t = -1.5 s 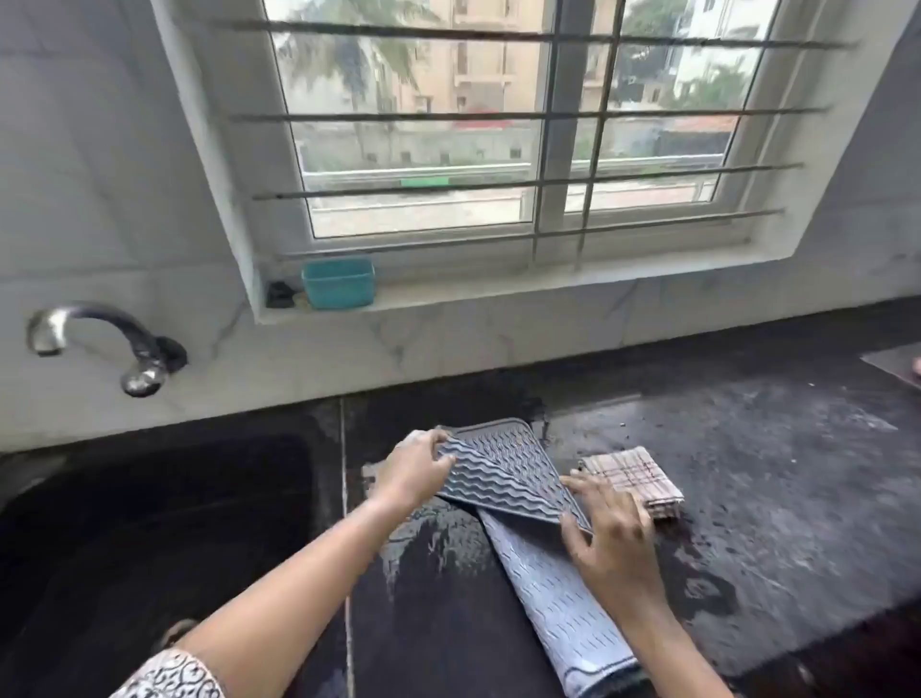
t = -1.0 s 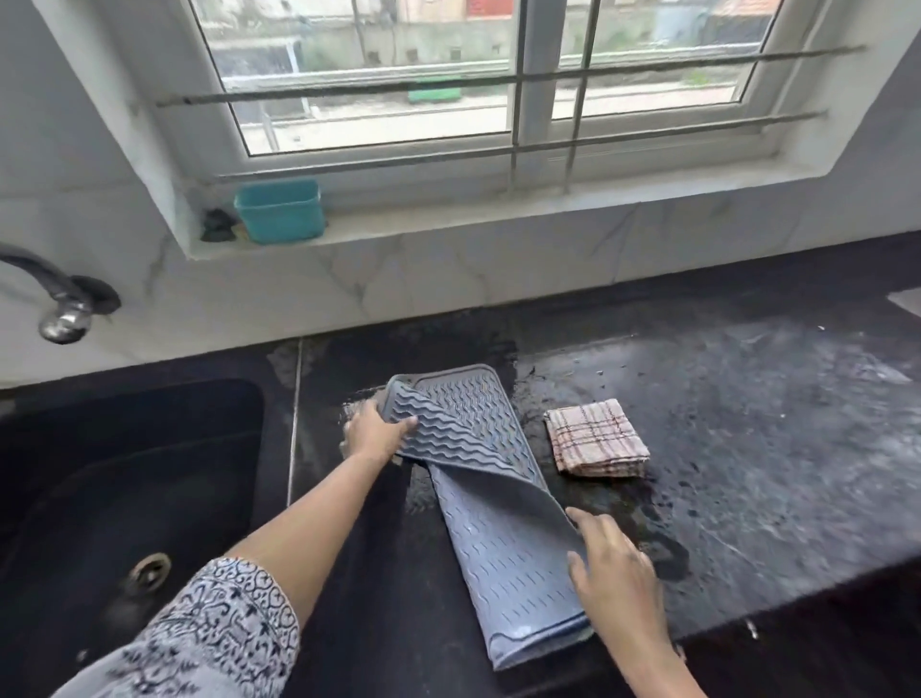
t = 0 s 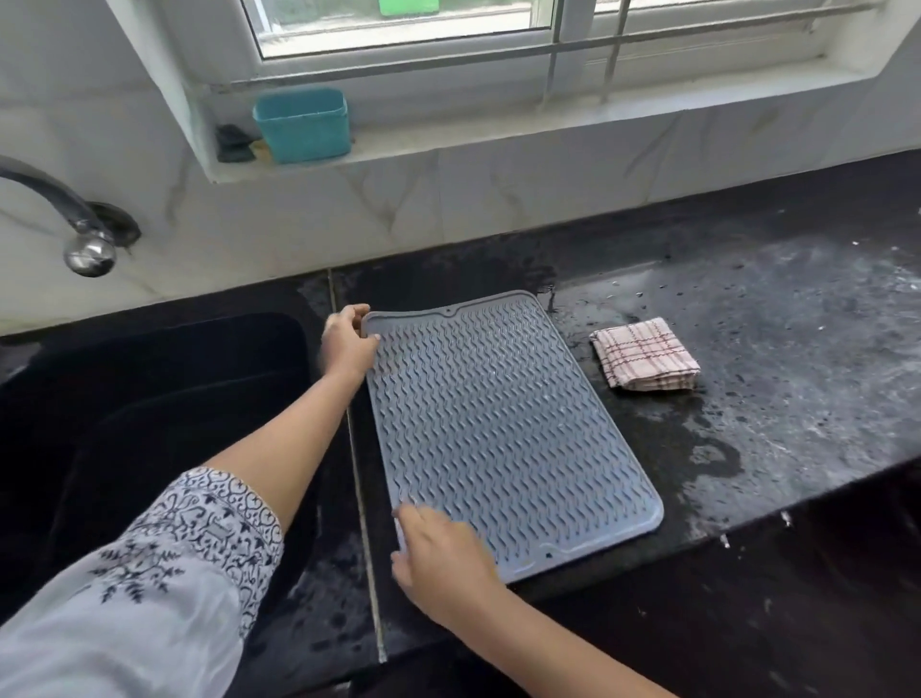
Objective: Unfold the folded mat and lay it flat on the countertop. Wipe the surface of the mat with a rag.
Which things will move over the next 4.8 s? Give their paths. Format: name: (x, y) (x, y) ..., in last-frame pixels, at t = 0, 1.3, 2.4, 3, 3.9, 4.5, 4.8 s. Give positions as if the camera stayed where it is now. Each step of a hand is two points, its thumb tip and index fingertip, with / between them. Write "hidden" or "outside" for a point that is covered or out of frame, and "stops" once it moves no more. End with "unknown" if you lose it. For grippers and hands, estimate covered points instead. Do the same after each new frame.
grey ribbed silicone mat: (497, 429) (481, 446) stops
red and white checked rag: (645, 355) (522, 305) (544, 339) (534, 293) (558, 356) (570, 371) (536, 308)
left hand: (376, 337)/(368, 312) (479, 326)/(459, 305) stops
right hand: (397, 546)/(400, 518) (519, 321)/(508, 280) (514, 365)/(515, 326) (515, 313)/(513, 280) (538, 379)/(530, 346) (546, 392)/(538, 363) (510, 315)/(511, 291)

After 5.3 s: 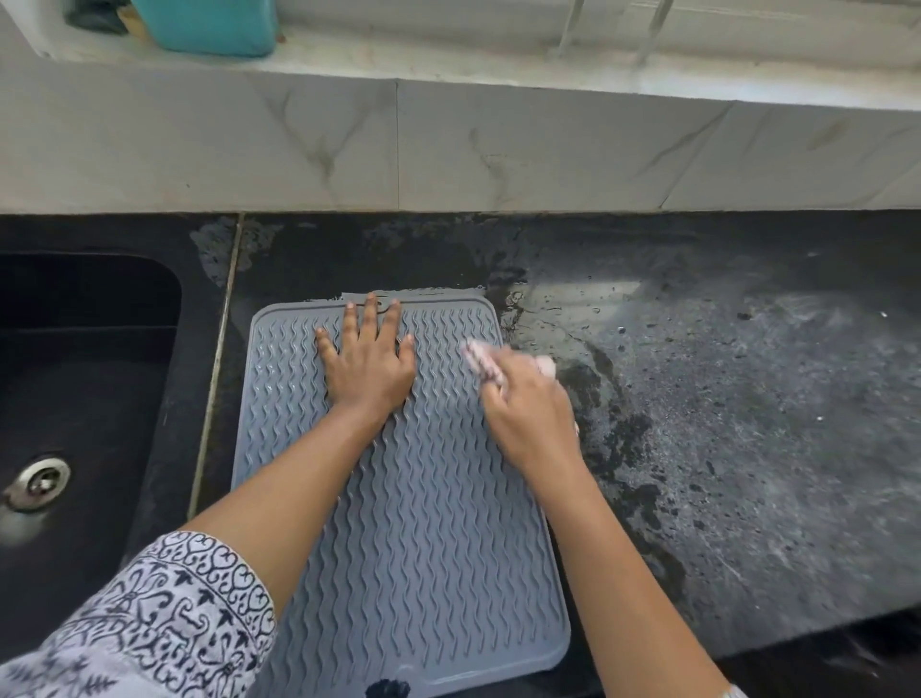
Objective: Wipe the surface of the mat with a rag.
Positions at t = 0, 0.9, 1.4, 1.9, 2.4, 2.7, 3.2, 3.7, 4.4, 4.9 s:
red and white checked rag: (507, 371) (480, 354) (495, 429) (514, 527) (490, 381) (507, 480) (499, 431) (546, 502) (549, 507) (561, 677)
left hand: (405, 333)/(388, 297) (405, 334)/(388, 300) (405, 354)/(390, 314) (403, 382)/(388, 337) stops
right hand: (491, 372)/(487, 346) (439, 374)/(447, 329) (428, 462)/(450, 397) (479, 536)/(467, 496) (434, 382)/(447, 344) (469, 481)/(465, 440) (446, 436)/(459, 395) (505, 505)/(510, 459) (509, 512)/(509, 470) outside/(498, 662)

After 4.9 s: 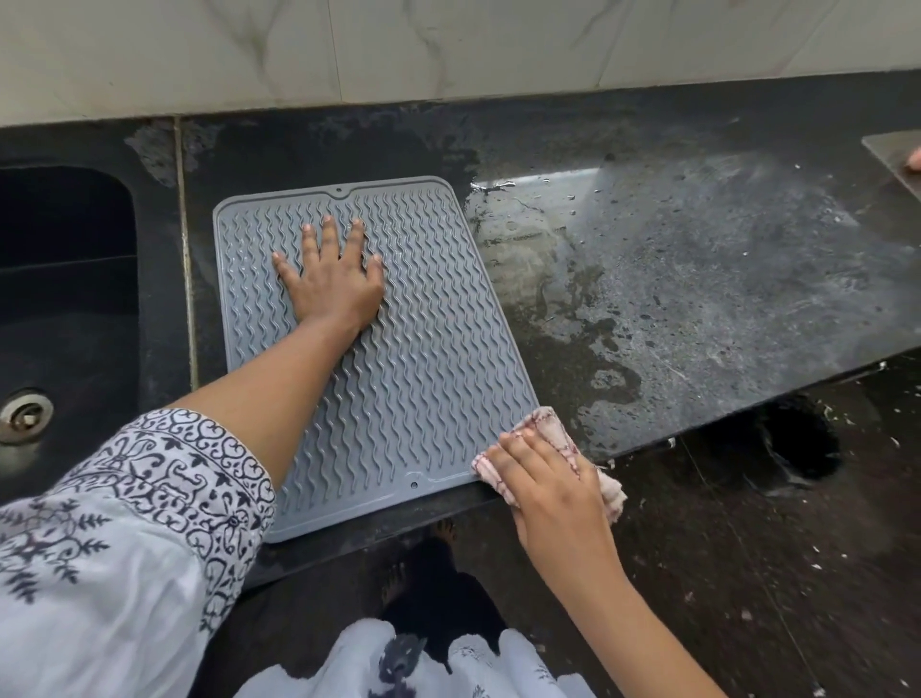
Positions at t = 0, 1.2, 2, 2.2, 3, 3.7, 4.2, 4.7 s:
red and white checked rag: (547, 458) (403, 172) (431, 276) (402, 198) (415, 211) (413, 223) (434, 323) (419, 270)
left hand: (373, 255)/(352, 219) (337, 228)/(340, 212) (333, 224)/(315, 187) (336, 226)/(325, 184) (336, 228)/(333, 193) (339, 226)/(335, 193) stops
right hand: (518, 508)/(494, 457) (364, 172)/(378, 160) (410, 286)/(402, 258) (369, 213)/(375, 178) (384, 222)/(383, 197) (383, 241)/(376, 206) (399, 338)/(395, 307) (381, 286)/(391, 247)

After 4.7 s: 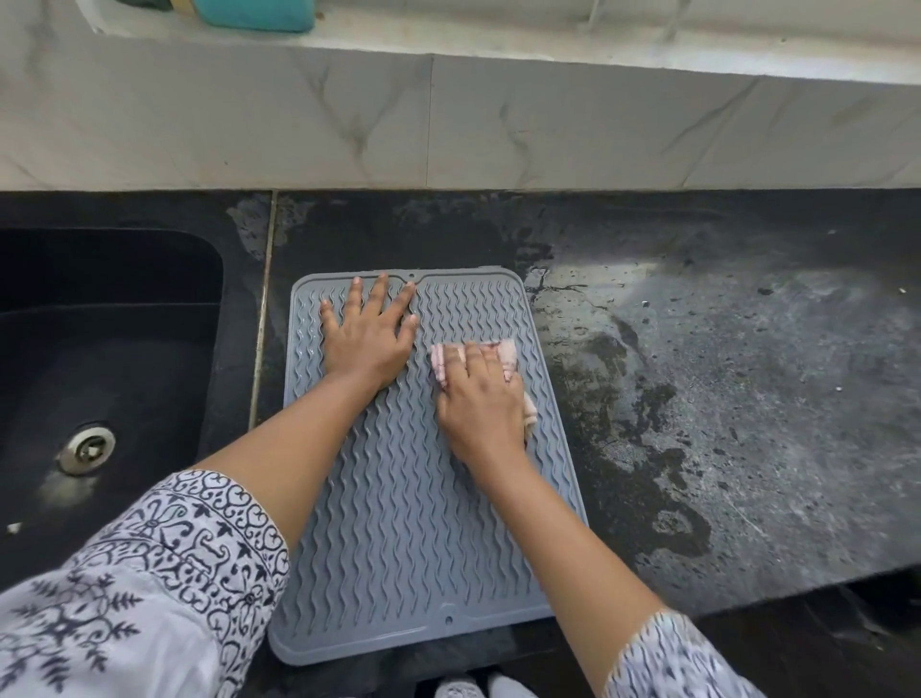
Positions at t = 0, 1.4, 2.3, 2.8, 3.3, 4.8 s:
red and white checked rag: (481, 373) (492, 454) (509, 528) (488, 450) (483, 421) (496, 479)
left hand: (412, 314)/(406, 281) (412, 315)/(405, 280) (408, 407)/(396, 359) stops
right hand: (441, 386)/(456, 345) (448, 473)/(456, 426) (465, 545)/(461, 498) (445, 463)/(453, 415) (440, 430)/(448, 385) (441, 487)/(458, 438)

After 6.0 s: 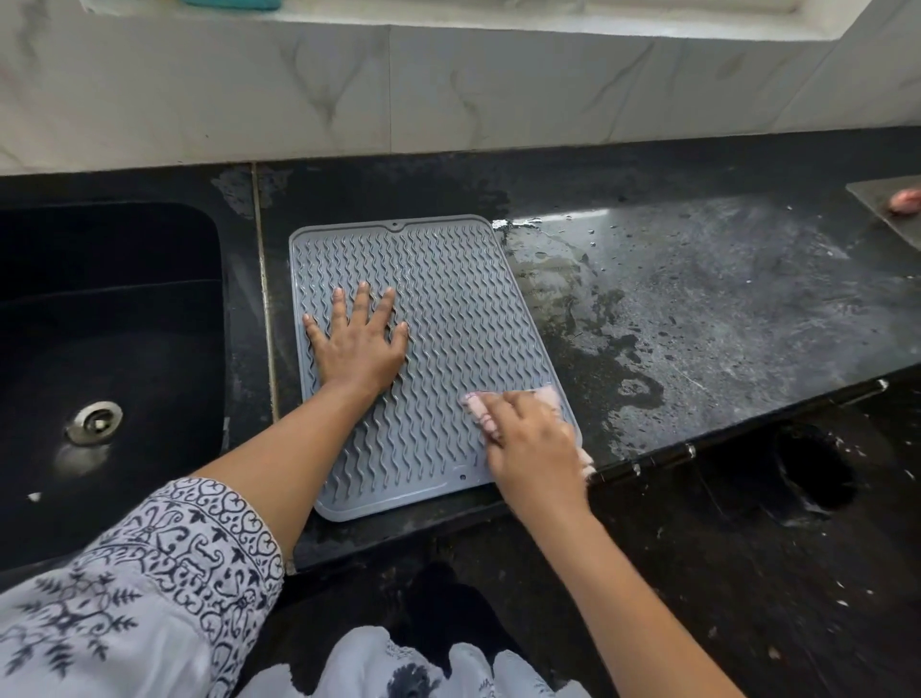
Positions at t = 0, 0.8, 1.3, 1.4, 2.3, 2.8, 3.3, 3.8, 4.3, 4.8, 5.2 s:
red and white checked rag: (524, 422) (553, 474) (608, 463) (567, 403) (436, 286) (402, 244) (416, 281) (415, 287) (404, 273) (425, 349) (410, 293)
left hand: (401, 321)/(386, 283) (402, 323)/(386, 284) (404, 322)/(386, 286) (400, 318)/(386, 286) (356, 261)/(341, 231) stops
right hand: (484, 429)/(483, 389) (533, 504)/(518, 463) (567, 462)/(559, 425) (550, 402)/(547, 381) (408, 289)/(404, 279) (360, 247)/(380, 218) (387, 291)/(394, 290) (382, 301)/(393, 264) (376, 282)/(384, 253) (401, 360)/(400, 329) (376, 301)/(387, 274)

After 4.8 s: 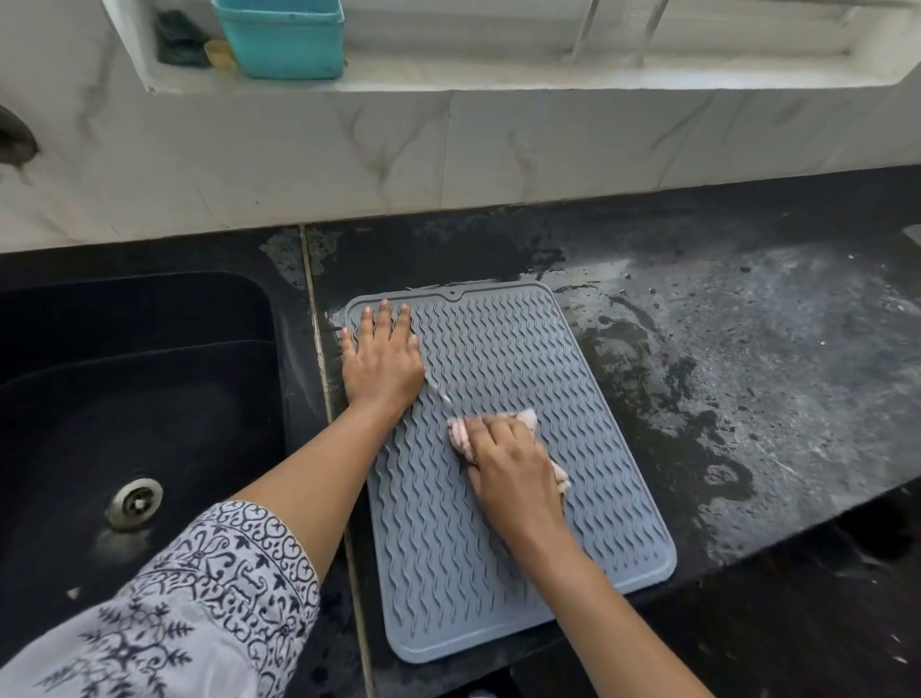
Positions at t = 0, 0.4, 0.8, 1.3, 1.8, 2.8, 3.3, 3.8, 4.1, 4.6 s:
red and white checked rag: (501, 442) (477, 374) (496, 429) (477, 404) (504, 484) (491, 452) (537, 609) (529, 474) (571, 584) (502, 481)
left hand: (410, 334)/(398, 302) (412, 335)/(399, 302) (410, 334)/(399, 303) (411, 336)/(399, 304) (415, 337)/(402, 304) (433, 399)/(432, 352) (428, 412)/(426, 368) stops
right hand: (476, 455)/(471, 418) (442, 384)/(451, 352) (472, 448)/(473, 407) (447, 418)/(452, 380) (474, 492)/(472, 465) (456, 466)/(456, 425) (498, 635)/(484, 597) (497, 496)/(491, 453) (538, 609)/(516, 570) (477, 509)/(465, 470)

